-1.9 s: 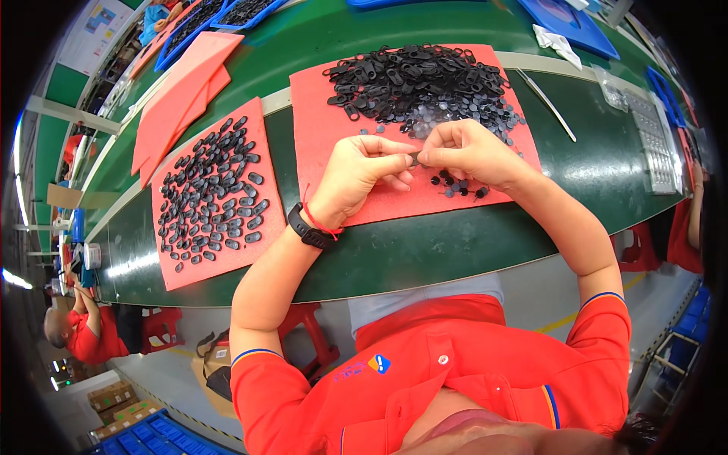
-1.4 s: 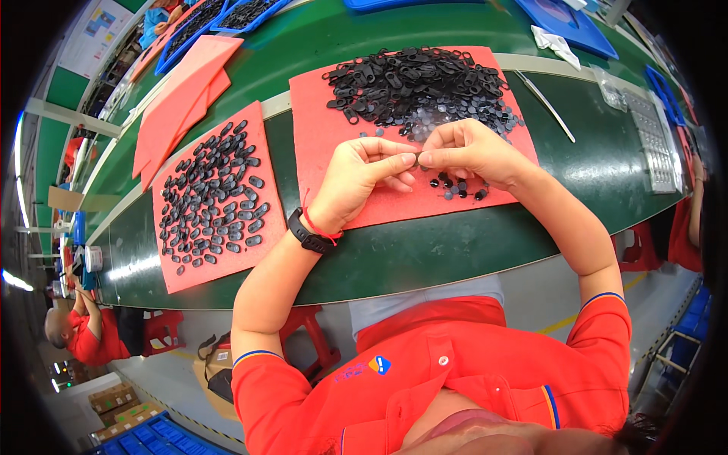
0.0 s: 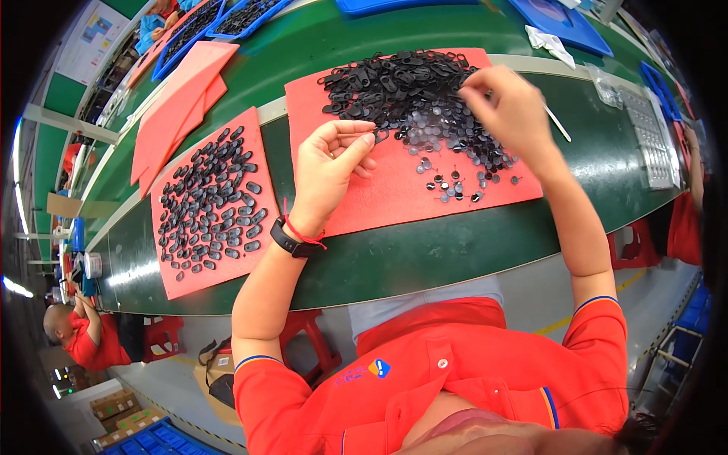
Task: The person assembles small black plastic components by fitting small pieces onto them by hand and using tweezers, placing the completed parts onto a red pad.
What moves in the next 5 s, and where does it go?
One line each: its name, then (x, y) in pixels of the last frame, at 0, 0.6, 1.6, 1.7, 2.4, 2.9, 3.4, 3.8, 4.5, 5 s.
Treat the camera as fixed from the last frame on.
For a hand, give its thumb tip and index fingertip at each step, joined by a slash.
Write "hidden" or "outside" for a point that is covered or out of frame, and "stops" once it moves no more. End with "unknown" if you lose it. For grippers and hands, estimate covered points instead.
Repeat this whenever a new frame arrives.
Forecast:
metal tweezers: (551, 114) (544, 107) (461, 154) (462, 152) (474, 165) (438, 129) (414, 153) (413, 148) (423, 152) (419, 153)
black oval plastic frame: (379, 134) hidden hidden hidden hidden (378, 176) stops
left hand: (370, 135)/(371, 129) (393, 152)/(391, 145) (381, 159)/(384, 158) (380, 160)/(382, 157) (390, 169)/(389, 163) (377, 147)/(374, 142) (366, 134)/(360, 131) (366, 133)/(360, 131) (363, 143)/(355, 139) (363, 139)/(355, 137)
right hand: (472, 92)/(479, 84) (538, 98)/(547, 99) (402, 174)/(414, 159) (400, 171)/(411, 156) (409, 171)/(416, 159) (423, 153)/(421, 144) (430, 165)/(425, 158) (429, 161)/(426, 153) (425, 166)/(426, 157) (427, 167)/(423, 159)

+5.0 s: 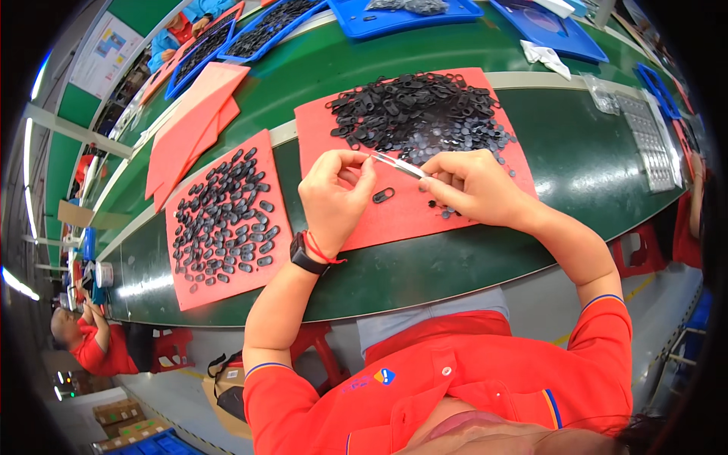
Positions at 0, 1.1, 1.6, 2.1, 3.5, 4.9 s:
metal tweezers: (416, 173) (418, 172) (431, 180) (426, 188) (422, 182) hidden
left hand: (368, 161)/(361, 159) (371, 163)/(364, 161) (369, 163)/(361, 161) (355, 166)/(349, 165) (354, 163)/(349, 164) (378, 168)/(383, 158)
right hand: (428, 185)/(425, 177) (428, 182)/(427, 174) (425, 163)/(414, 188) (405, 174)/(402, 192) (404, 171)/(404, 187) (484, 102)/(491, 87)

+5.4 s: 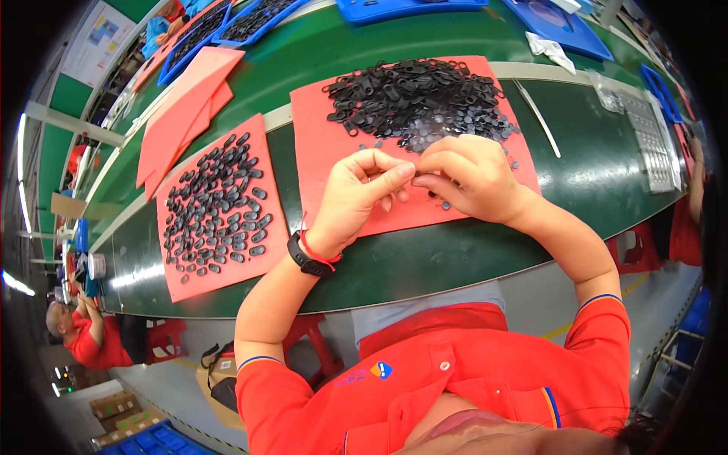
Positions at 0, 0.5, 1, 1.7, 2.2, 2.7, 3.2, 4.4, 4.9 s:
black oval plastic frame: (382, 182) (382, 182) (395, 173) (409, 168) (410, 166) (408, 168) (411, 170) (413, 178) (417, 174)
left hand: (406, 169)/(407, 169) (394, 163)/(389, 160) (393, 178)/(382, 171) (401, 171)/(399, 160) (405, 170)/(403, 160) (403, 172)/(403, 161) (404, 171)/(405, 163) (408, 181)/(407, 175) (409, 179)/(408, 172)
right hand: (426, 181)/(429, 168) (427, 162)/(429, 159) (426, 167)/(431, 162) (423, 173)/(431, 169) (426, 169)/(432, 164) (424, 171)/(431, 168) (423, 171)/(432, 167) (416, 182)/(426, 176) (418, 181)/(428, 172)

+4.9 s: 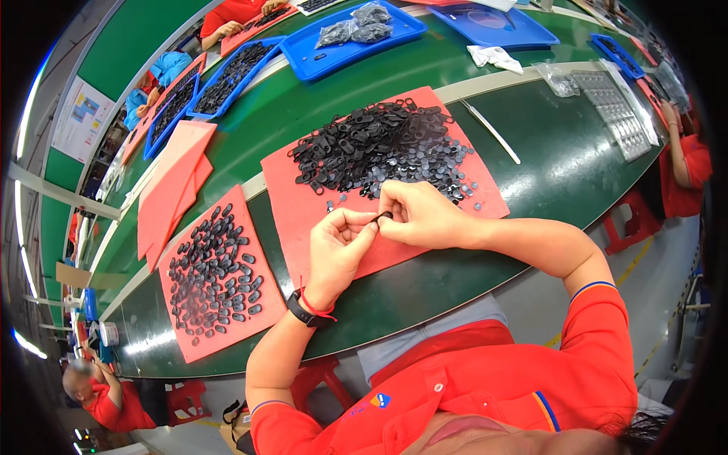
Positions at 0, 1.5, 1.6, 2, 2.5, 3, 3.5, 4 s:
left hand: (375, 224)/(373, 217) (372, 213)/(372, 207) (361, 210)/(363, 204) (198, 216)/(196, 211) (131, 286)/(156, 285) unknown
right hand: (383, 224)/(391, 213) (386, 201)/(390, 200) (387, 200)/(390, 199) (386, 206)/(385, 203) (398, 246)/(404, 240) unknown

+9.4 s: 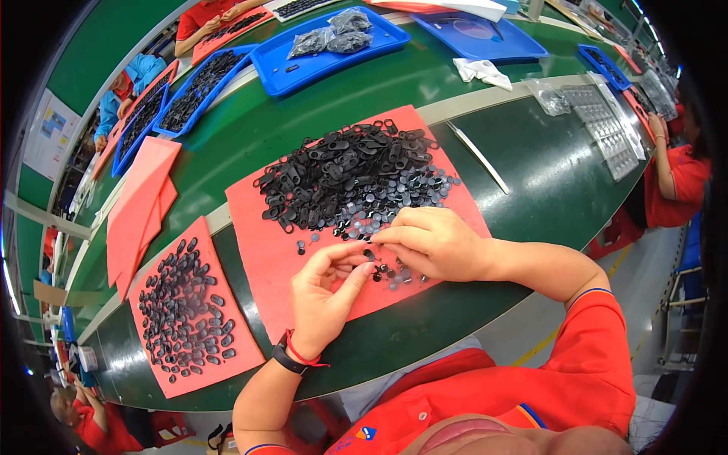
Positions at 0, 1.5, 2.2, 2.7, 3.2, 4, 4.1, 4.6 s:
left hand: (368, 264)/(367, 246) (357, 260)/(356, 246) (363, 257)/(360, 243) (363, 256)/(360, 241) (358, 250)/(361, 238) (364, 257)/(366, 244) stops

